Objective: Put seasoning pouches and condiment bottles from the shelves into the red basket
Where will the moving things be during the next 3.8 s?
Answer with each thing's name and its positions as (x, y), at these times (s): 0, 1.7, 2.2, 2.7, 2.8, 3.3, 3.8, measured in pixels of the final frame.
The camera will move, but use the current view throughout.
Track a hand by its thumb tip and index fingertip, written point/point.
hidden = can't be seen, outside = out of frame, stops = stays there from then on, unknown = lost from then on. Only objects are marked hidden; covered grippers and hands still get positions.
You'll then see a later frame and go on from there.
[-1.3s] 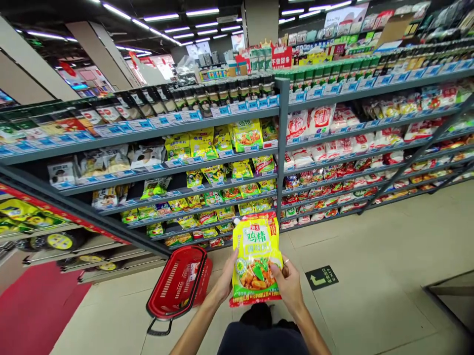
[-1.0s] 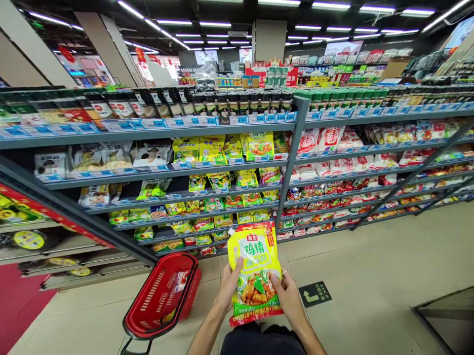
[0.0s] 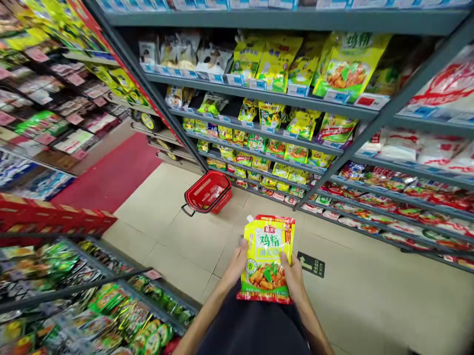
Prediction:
yellow spouted bouillon pouch with food picture: (267, 258) (269, 155) (277, 149) stops
left hand: (249, 240)/(260, 245) (265, 163)/(265, 152) (273, 152)/(273, 142) (272, 139)/(274, 139) (271, 142)/(273, 140) (267, 149)/(272, 140) (266, 148)/(273, 140)

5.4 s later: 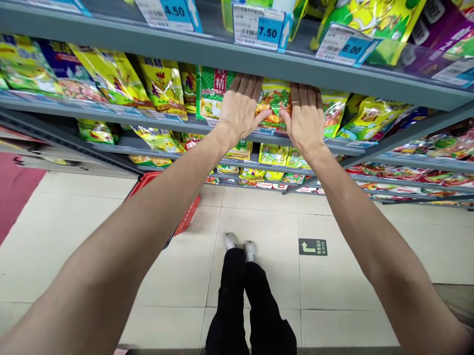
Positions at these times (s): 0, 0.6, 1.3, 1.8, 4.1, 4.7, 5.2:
yellow spouted bouillon pouch with food picture: (274, 103) (274, 102) (275, 101) (274, 103) (252, 99) stops
yellow spouted seasoning pouch with cartoon figure: (115, 77) (115, 77) (115, 77) (115, 77) (112, 78) (121, 77) (153, 83)
left hand: (275, 109)/(268, 94) (251, 126)/(252, 128) (256, 125)/(251, 129) (261, 124)/(254, 128) (144, 94)/(101, 67) (152, 97)/(117, 70) (142, 85)/(142, 85)
right hand: (279, 111)/(287, 81) (274, 130)/(272, 131) (268, 124)/(272, 131) (271, 127)/(271, 132) (163, 89)/(179, 82) (144, 98)/(157, 89) (169, 80)/(181, 88)

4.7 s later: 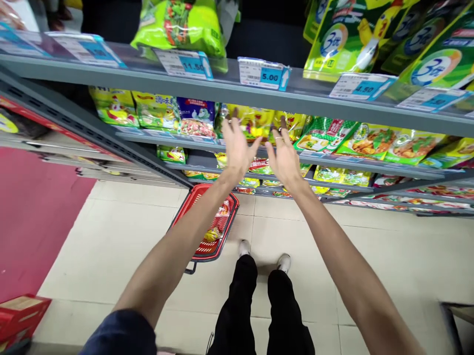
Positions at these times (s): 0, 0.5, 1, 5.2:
yellow spouted seasoning pouch with cartoon figure: (252, 122) (273, 125) (283, 127) (291, 117)
left hand: (267, 136)/(241, 115) (258, 126)/(254, 124) (270, 124)/(268, 130) (238, 185)/(241, 179)
right hand: (269, 140)/(271, 129) (294, 125)/(290, 127) (282, 146)/(287, 122) unknown

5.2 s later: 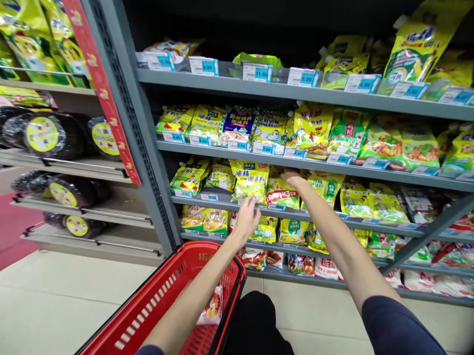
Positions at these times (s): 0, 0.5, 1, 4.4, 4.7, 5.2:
white MSG bag with shrimp picture: (211, 306) (211, 306) (211, 306) (182, 298) (173, 272) (269, 299)
left hand: (259, 209)/(262, 201) (281, 209)/(285, 203) (281, 210)/(284, 204) (191, 310)/(177, 331) (165, 306)/(172, 291) outside/(301, 352)

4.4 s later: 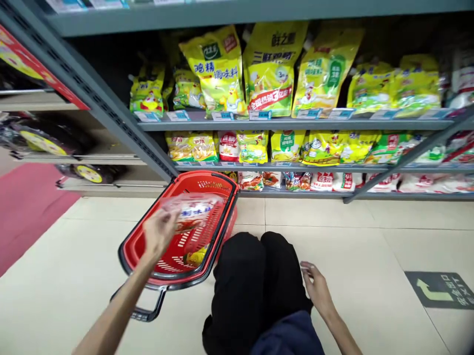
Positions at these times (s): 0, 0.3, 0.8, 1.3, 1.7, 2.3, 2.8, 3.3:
white MSG bag with shrimp picture: (191, 212) (136, 197) (278, 225) (304, 214) (286, 218) (273, 179) stops
left hand: (183, 212)/(176, 225) (13, 158)/(75, 166) (266, 235)/(269, 225) (301, 224)/(298, 219) (283, 227)/(281, 224) (267, 178)/(265, 180) (265, 180)/(261, 176) (262, 185)/(255, 176)
right hand: (303, 270)/(300, 266) (253, 238)/(253, 205) (302, 240)/(285, 224) (312, 217)/(310, 213) (288, 228)/(291, 221) (277, 177)/(281, 174) (275, 184)/(280, 181) (277, 186)/(283, 180)

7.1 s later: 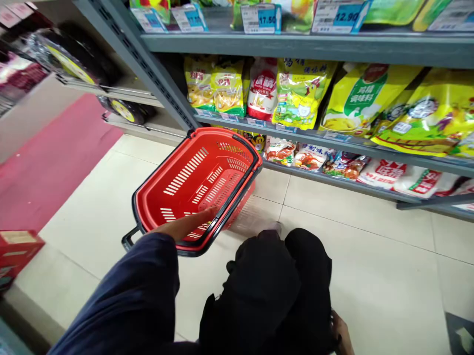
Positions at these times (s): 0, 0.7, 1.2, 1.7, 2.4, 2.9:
green chicken bouillon pouch: hidden hidden (258, 292) outside (405, 331) (377, 290)

